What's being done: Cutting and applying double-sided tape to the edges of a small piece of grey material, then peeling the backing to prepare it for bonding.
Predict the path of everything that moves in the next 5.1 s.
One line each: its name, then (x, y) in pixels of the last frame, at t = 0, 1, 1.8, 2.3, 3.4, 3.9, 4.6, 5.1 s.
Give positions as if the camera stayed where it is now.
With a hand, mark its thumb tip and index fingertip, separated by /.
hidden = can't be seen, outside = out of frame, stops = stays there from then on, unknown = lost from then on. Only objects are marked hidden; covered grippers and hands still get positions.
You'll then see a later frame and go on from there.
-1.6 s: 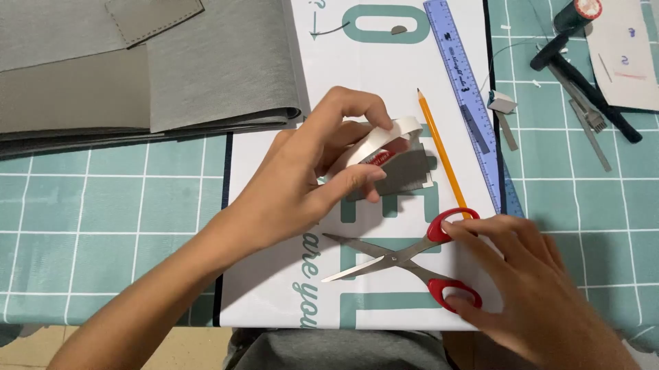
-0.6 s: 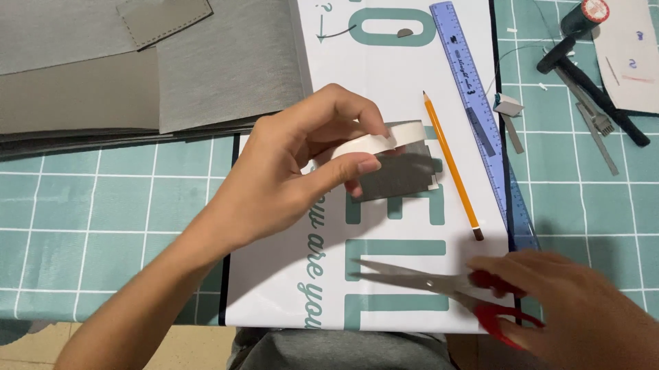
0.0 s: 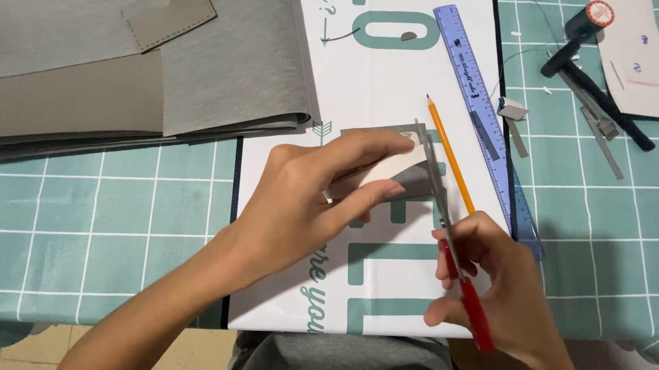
roll of white double-sided tape: (379, 170) (378, 176) (378, 176) (365, 145) (348, 122) (363, 128) (366, 151) (379, 159)
red-handled scissors: (448, 231) (435, 217) (436, 217) (515, 189) (430, 222) (433, 227) (400, 255) (400, 255)
small snippet of white tape: hidden hidden hidden hidden hidden hidden (422, 161) (441, 184)
left hand: (398, 193)/(405, 148) (402, 197)/(407, 160) (399, 193)/(407, 159) (384, 165)/(373, 113) (382, 204)/(396, 192) (382, 189)/(381, 198) (348, 109)/(423, 155) (381, 142)/(438, 183)
right hand: (424, 318)/(441, 253) (396, 290)/(433, 241) (403, 287)/(438, 240) (457, 239)/(510, 220) (439, 235)/(483, 217) (431, 258)/(482, 224) (457, 280)/(442, 225) (460, 185)/(448, 186)

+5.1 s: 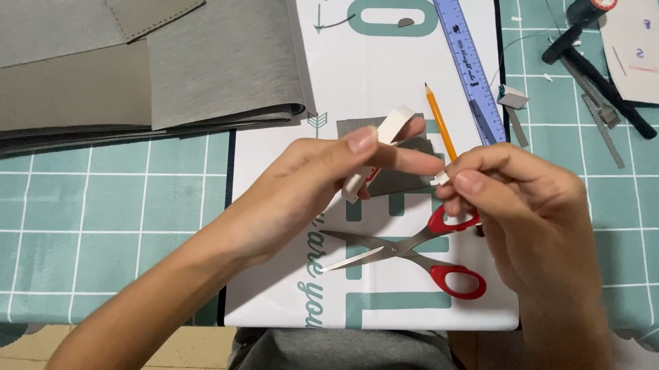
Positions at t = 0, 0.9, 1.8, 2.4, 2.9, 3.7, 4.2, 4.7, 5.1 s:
roll of white double-sided tape: (378, 152) (399, 145) (322, 113) (323, 114) (322, 115) (321, 124) (321, 124) (326, 131) (328, 148)
small snippet of white tape: (442, 178) (467, 184) (445, 181) (442, 182) (427, 181) (352, 203) (352, 202) hidden hidden
left hand: (379, 134)/(439, 177) (392, 168)/(452, 181) (367, 183)/(357, 175) (336, 178)/(362, 169) (326, 172)/(357, 175) (318, 181)/(337, 200) (317, 182)/(331, 202) (317, 188)/(329, 203) (322, 193)/(325, 211)
right hand: (461, 178)/(449, 179) (478, 195)/(465, 195) (448, 173)/(445, 183) (446, 177)/(442, 186) (432, 180)/(434, 186) (369, 199)/(377, 215) (371, 199)/(380, 216) (379, 198)/(377, 217) (378, 196)/(382, 215)

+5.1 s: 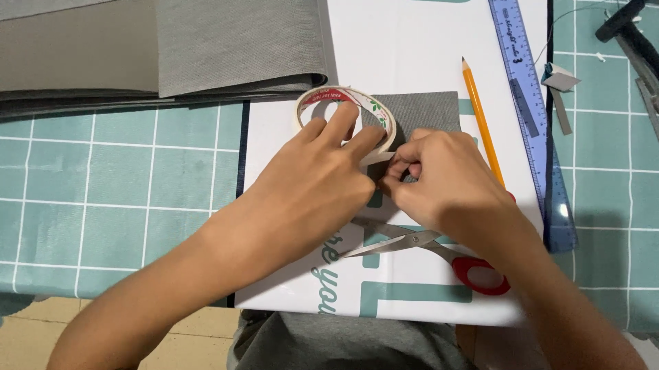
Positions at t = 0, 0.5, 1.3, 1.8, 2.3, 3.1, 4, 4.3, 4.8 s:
roll of white double-sided tape: (346, 123) (344, 124) (341, 124) (342, 124) (380, 135) (387, 111) (394, 148) (396, 155) (397, 158)
red-handled scissors: (421, 238) (421, 238) (421, 238) (421, 238) (418, 239) (523, 276) (469, 223) (470, 218) (465, 208)
left hand: (338, 172)/(339, 192) (336, 171)/(336, 199) (328, 173)/(338, 197) (333, 173)/(348, 201) (350, 160)/(423, 167) (407, 167)/(410, 100) (420, 194)/(444, 123) (429, 197)/(452, 140) (425, 206)/(450, 132)
right hand: (397, 179)/(400, 199) (404, 178)/(410, 199) (401, 180)/(408, 194) (403, 180)/(408, 193) (465, 282)/(462, 225) (533, 314)/(527, 255) (439, 338)/(443, 233) (436, 323)/(447, 231) (423, 292)/(450, 229)

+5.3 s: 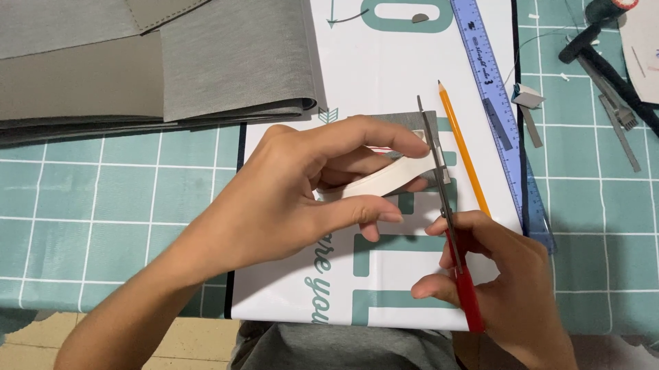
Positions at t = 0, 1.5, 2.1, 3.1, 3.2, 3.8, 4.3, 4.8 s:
roll of white double-sided tape: (375, 173) (367, 141) (299, 120) stops
red-handled scissors: (448, 218) (503, 187) (437, 229) (431, 244) (432, 246) (431, 249) (428, 251) (435, 252)
left hand: (402, 215)/(418, 158) (386, 182)/(387, 115) (374, 194)/(384, 184) (342, 200)/(372, 214) (350, 202)/(366, 217) (362, 203)/(367, 218) (360, 203)/(376, 217) (359, 206)/(377, 218)
right hand: (410, 292)/(435, 237) (451, 240)/(483, 209) (434, 263)/(478, 227) (428, 290)/(472, 225) (429, 289)/(474, 219) (432, 297)/(474, 222) (429, 297)/(469, 224) (436, 299)/(475, 221)

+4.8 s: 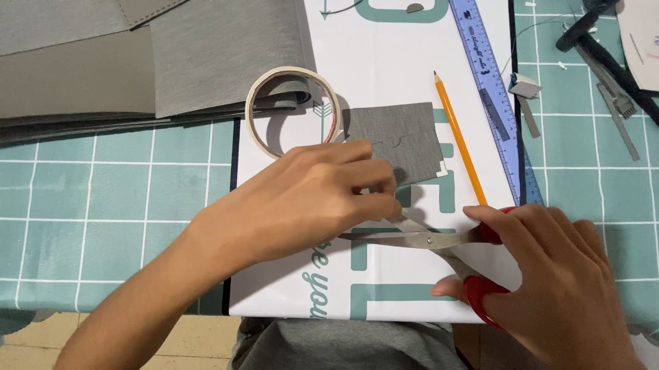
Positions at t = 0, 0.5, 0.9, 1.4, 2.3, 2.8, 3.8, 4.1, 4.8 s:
red-handled scissors: (435, 242) (433, 247) (435, 246) (419, 250) (405, 251) stops
small grey piece with taped corners: (407, 161) (407, 161) (407, 161) (407, 161) (407, 161) (407, 161) (415, 181) stops
small snippet of white tape: (361, 189) (361, 189) (361, 189) (361, 189) (361, 189) (361, 189) (374, 162) stops
small snippet of white tape: hidden hidden hidden (412, 157) (428, 172) (396, 154) (391, 155) (390, 155) hidden
left hand: (356, 197)/(375, 207) (367, 197)/(367, 210) (352, 192)/(369, 208) (384, 145)/(411, 152) (372, 132)/(424, 164) (385, 150)/(401, 158) (364, 216)/(368, 156) (365, 212)/(392, 177) (396, 247)/(385, 170)
right hand: (437, 289)/(475, 210) (435, 290)/(472, 217) (436, 292)/(473, 218) (453, 290)/(450, 210) (447, 174)/(438, 159) (409, 161)/(398, 166) (408, 163)/(411, 116) (396, 154)/(397, 161) (381, 141)/(416, 154)

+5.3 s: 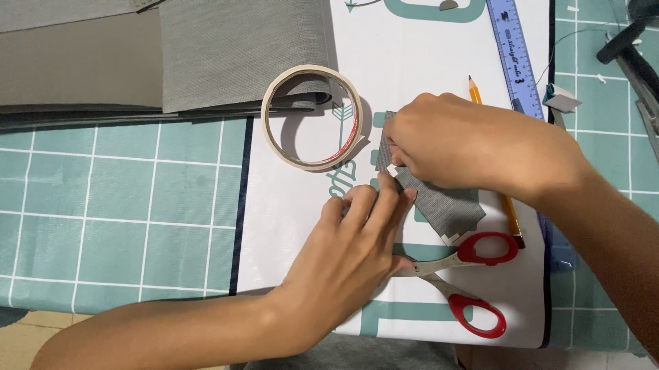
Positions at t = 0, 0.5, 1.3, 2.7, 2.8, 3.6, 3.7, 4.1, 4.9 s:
small grey piece with taped corners: (443, 202) (444, 207) (443, 197) (444, 194) (445, 199) (443, 206) (445, 187) (439, 197) (424, 199)
left hand: (409, 262)/(410, 181) (409, 262)/(410, 182) (409, 261)/(409, 186) (385, 195)/(385, 177) (383, 185)/(384, 167) (386, 184)/(375, 165) (395, 181)/(388, 152) (410, 160)/(412, 164) (417, 155)/(417, 153)
right hand: (435, 154)/(439, 155) (439, 156)/(442, 171) (401, 154)/(440, 162) (423, 181)/(430, 146) (424, 177)/(428, 164) (417, 170)/(423, 173) (437, 146)/(445, 150) (440, 165)/(451, 118) (436, 163)/(448, 120)

